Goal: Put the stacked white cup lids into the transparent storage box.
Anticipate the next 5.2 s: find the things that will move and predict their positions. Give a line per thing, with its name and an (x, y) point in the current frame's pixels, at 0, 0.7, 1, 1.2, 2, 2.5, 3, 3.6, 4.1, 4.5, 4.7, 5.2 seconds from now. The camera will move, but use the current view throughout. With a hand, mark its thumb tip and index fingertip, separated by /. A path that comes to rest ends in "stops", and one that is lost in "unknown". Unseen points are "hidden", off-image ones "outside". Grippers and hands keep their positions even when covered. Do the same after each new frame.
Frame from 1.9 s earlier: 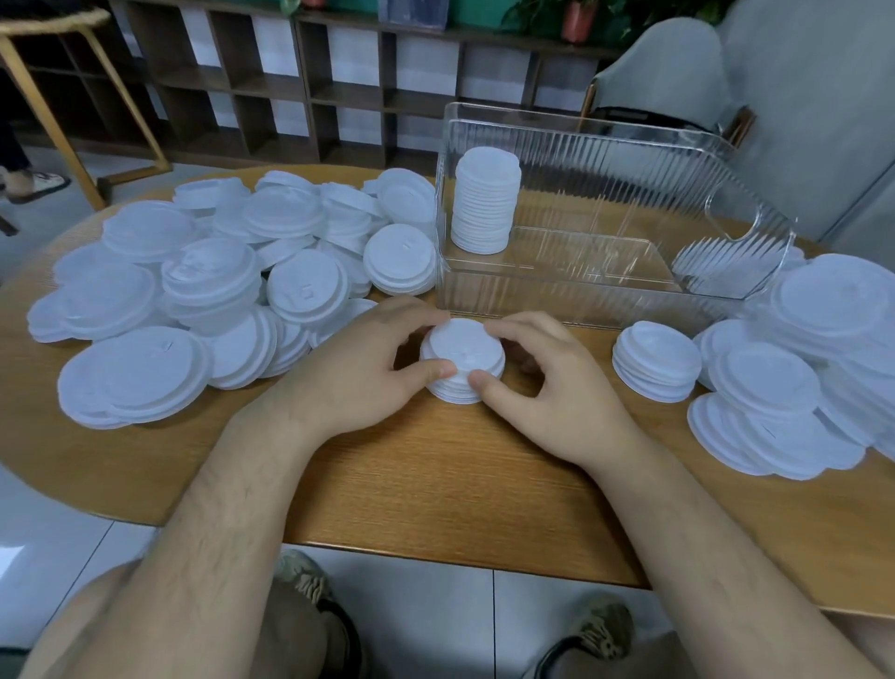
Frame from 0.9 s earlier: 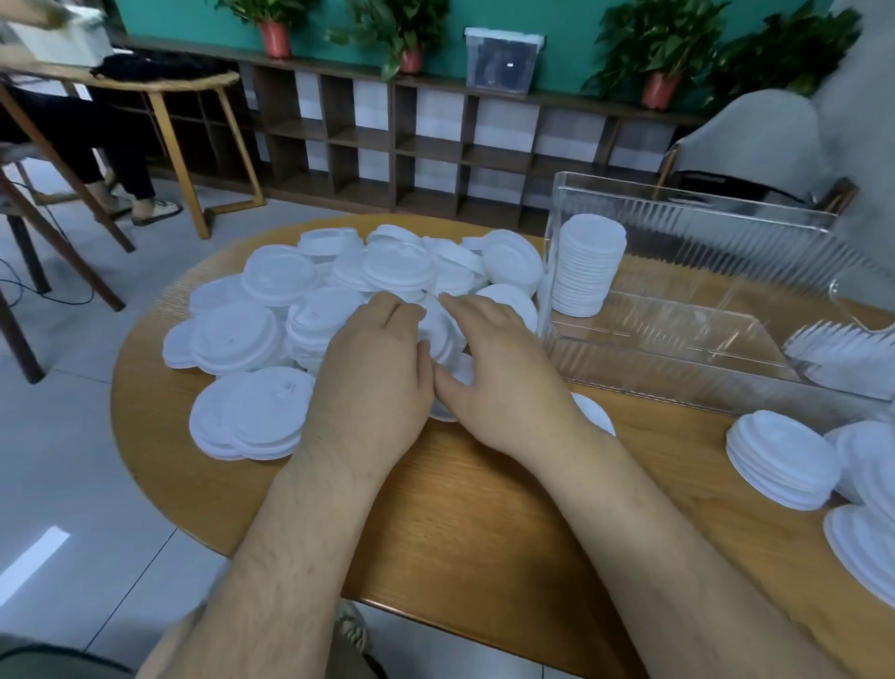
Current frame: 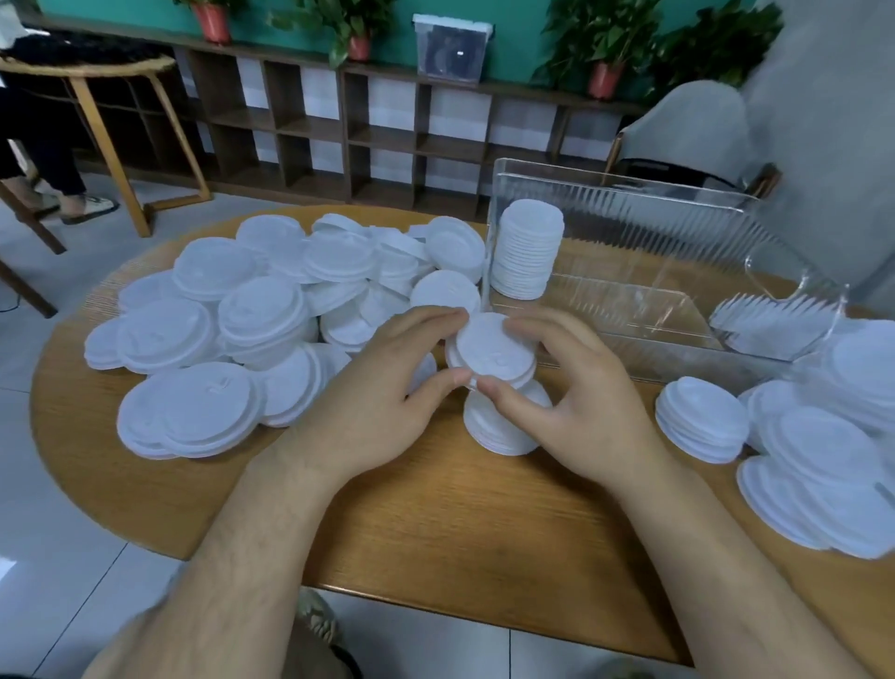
small bunch of white cup lids: (491, 350) (511, 401) (509, 400) (486, 396) (486, 396) hidden hidden hidden hidden hidden hidden hidden
small bunch of white cup lids: (420, 371) (420, 371) (420, 371) (407, 373) (496, 365) (515, 394) (486, 425) (512, 417) (512, 417) (512, 417) (512, 417) hidden
small bunch of white cup lids: (207, 405) (207, 405) (207, 405) (207, 405) (207, 405) (207, 405) (207, 405) (212, 404) (216, 404) (252, 399) (312, 392) (488, 408)
left hand: (467, 367)/(467, 310) (491, 413)/(505, 373) (458, 399)/(449, 351) (420, 403)/(398, 377) (456, 337)/(477, 336) (491, 377)/(499, 360) (478, 428)/(476, 402) (305, 368)/(290, 340) (220, 454)/(194, 375) (259, 440)/(230, 372) (314, 436)/(303, 358) (488, 442)/(483, 363)
right hand: (483, 381)/(504, 328) (507, 430)/(513, 380) (507, 411)/(512, 360) (450, 398)/(459, 351) (495, 405)/(519, 335) (516, 426)/(523, 373) (495, 459)/(499, 394) (340, 419)/(343, 353) (217, 448)/(241, 385) (259, 438)/(282, 380) (325, 431)/(346, 372) (504, 448)/(527, 391)

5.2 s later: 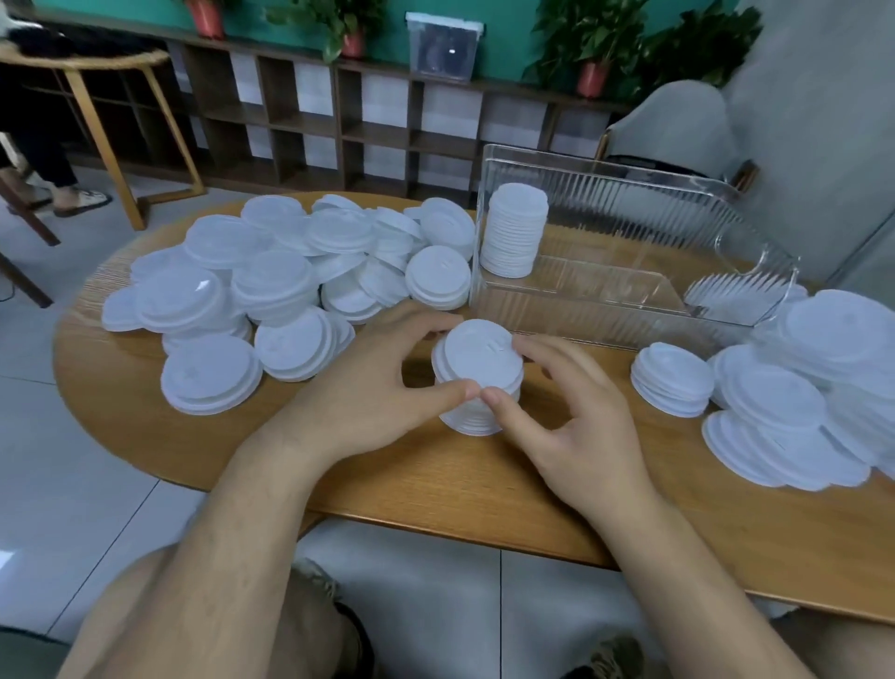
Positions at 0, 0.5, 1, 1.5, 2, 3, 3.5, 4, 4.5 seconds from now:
small bunch of white cup lids: (477, 357) (483, 362) (483, 371) (481, 375) (481, 375) (481, 375) hidden hidden hidden
small bunch of white cup lids: (273, 279) (273, 279) (273, 279) (273, 279) (273, 275) (452, 320) (485, 360) (484, 366) (479, 370)
left hand: (476, 384)/(472, 319) (477, 389)/(469, 335) (481, 392)/(473, 345) (415, 351)/(400, 308) (275, 299)/(221, 258) (442, 343)/(424, 291) (478, 379)/(465, 330) (476, 386)/(458, 336) (292, 315)/(264, 286)
right hand: (491, 390)/(512, 344) (495, 391)/(508, 351) (495, 396)/(506, 353) (456, 373)/(463, 326) (285, 298)/(297, 259) (468, 348)/(483, 304) (502, 387)/(510, 350) (496, 395)/(505, 356) (320, 305)/(316, 268)

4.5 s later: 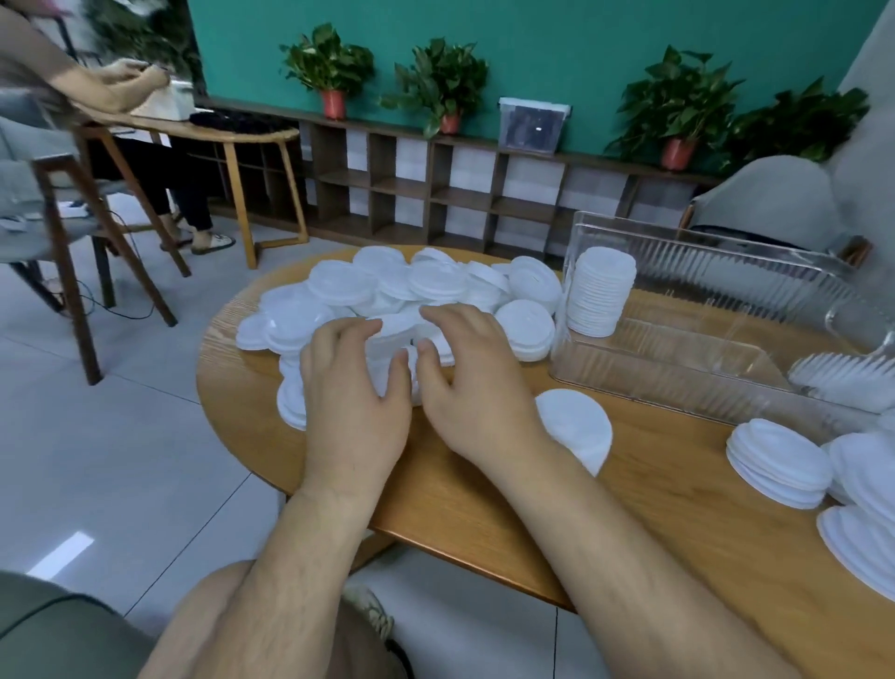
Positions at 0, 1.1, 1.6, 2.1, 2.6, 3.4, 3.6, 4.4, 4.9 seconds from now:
small bunch of white cup lids: (396, 333) (396, 313) (503, 324) (584, 384) (566, 410) (575, 416) (575, 416) (575, 416) hidden
small bunch of white cup lids: (391, 375) (391, 375) (391, 375) (391, 375) (391, 375) (397, 372) (395, 369) (538, 379) (569, 404)
left hand: (398, 350)/(378, 323) (376, 331)/(362, 309) (468, 339)/(463, 307) (575, 388)/(561, 367) (552, 421)/(549, 387) (410, 388)/(385, 337) (397, 386)/(366, 325) (541, 410)/(525, 344) (578, 427)/(565, 374)
right hand: (425, 343)/(424, 311) (423, 361)/(432, 317) (564, 346)/(562, 325) (626, 408)/(629, 387) (599, 439)/(600, 405) (434, 387)/(438, 339) (403, 395)/(411, 343) (564, 416)/(574, 360) (611, 429)/(607, 391)

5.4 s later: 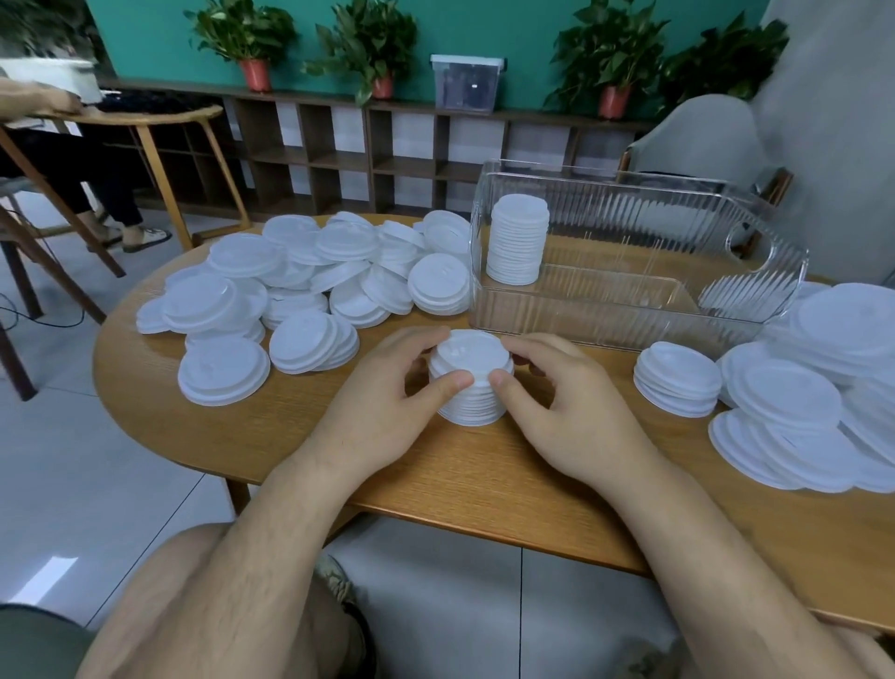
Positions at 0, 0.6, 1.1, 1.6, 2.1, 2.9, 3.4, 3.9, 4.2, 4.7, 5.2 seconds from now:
small bunch of white cup lids: (471, 357) (493, 355) (493, 355) (493, 355) hidden hidden hidden hidden hidden hidden hidden
small bunch of white cup lids: (224, 368) (224, 368) (254, 365) (298, 326) (453, 322) (476, 354) (422, 352) (422, 352) (422, 352) hidden hidden
small bunch of white cup lids: (302, 340) (302, 340) (302, 340) (302, 340) (302, 340) (302, 340) (302, 340) (295, 336) (291, 326) (432, 313) (473, 335)
left hand: (466, 374)/(455, 329) (315, 339)/(297, 296) (236, 386)/(215, 346) (275, 338)/(250, 290) (450, 341)/(428, 292) (471, 363)/(460, 320) (371, 335)/(355, 298) (302, 353)/(290, 345) (298, 343)/(280, 317) (434, 340)/(412, 287) (465, 349)/(454, 312)
right hand: (495, 373)/(488, 340) (344, 348)/(346, 310) (239, 374)/(240, 333) (291, 339)/(309, 290) (469, 340)/(481, 291) (492, 368)/(501, 330) (396, 352)/(398, 310) (314, 352)/(324, 340) (314, 338)/(320, 301) (456, 336)/(464, 292) (486, 356)/(496, 323)

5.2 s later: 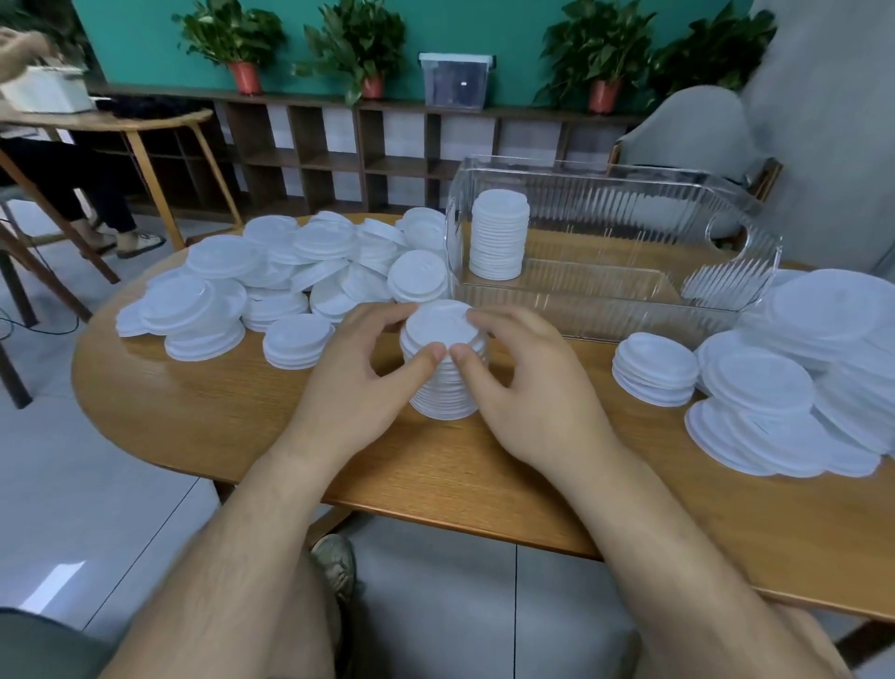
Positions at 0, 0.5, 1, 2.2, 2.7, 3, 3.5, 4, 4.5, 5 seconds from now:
small bunch of white cup lids: (443, 329) (467, 331) (459, 326) (459, 326) hidden hidden hidden hidden hidden hidden
small bunch of white cup lids: (298, 337) (298, 337) (298, 337) (341, 294) (453, 289) (469, 307) (468, 325) (502, 325) stops
small bunch of white cup lids: hidden hidden hidden (290, 340) (290, 340) (290, 340) (290, 340) (290, 340) (292, 339) (317, 302)
left hand: (436, 344)/(426, 307) (466, 347)/(460, 305) (348, 332)/(331, 296) (327, 317)/(300, 276) (436, 309)/(413, 272) (455, 319)/(434, 287) (458, 333)/(445, 303) (375, 325)/(360, 290) (290, 349)/(276, 334) (307, 319)/(291, 279)
right hand: (457, 349)/(469, 317) (485, 348)/(489, 317) (367, 360)/(355, 324) (348, 311)/(361, 275) (461, 305)/(474, 269) (488, 320)/(495, 287) (484, 340)/(496, 309) (389, 326)/(393, 287) (312, 354)/(322, 352) (335, 322)/(344, 287)

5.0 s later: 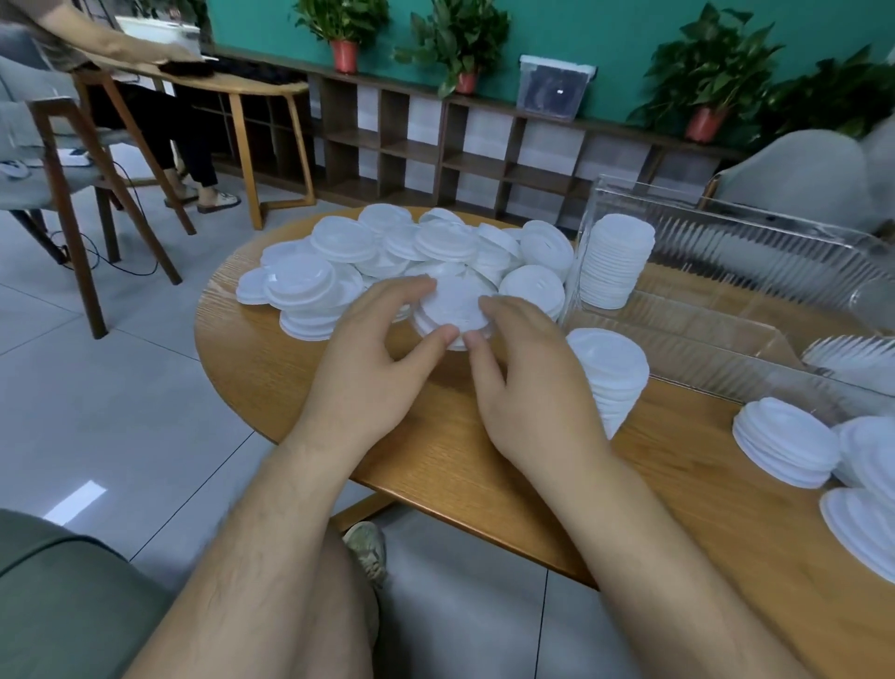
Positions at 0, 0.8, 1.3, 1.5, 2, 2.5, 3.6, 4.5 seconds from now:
small bunch of white cup lids: (454, 309) (606, 335) (594, 352) (596, 346) (612, 360) (612, 360) hidden hidden
small bunch of white cup lids: (298, 279) (298, 279) (298, 279) (298, 279) (298, 279) (301, 276) (558, 283) (605, 341)
left hand: (448, 327)/(434, 282) (605, 351)/(593, 314) (596, 369)/(588, 331) (596, 363)/(587, 322) (455, 298)/(449, 268) (300, 273)/(268, 251) (555, 303)/(525, 263) (606, 355)/(580, 316)
right hand: (473, 334)/(482, 298) (645, 363)/(645, 332) (629, 378)/(625, 353) (638, 369)/(638, 337) (470, 301)/(469, 271) (325, 284)/(329, 257) (584, 300)/(598, 254) (635, 361)/(633, 331)

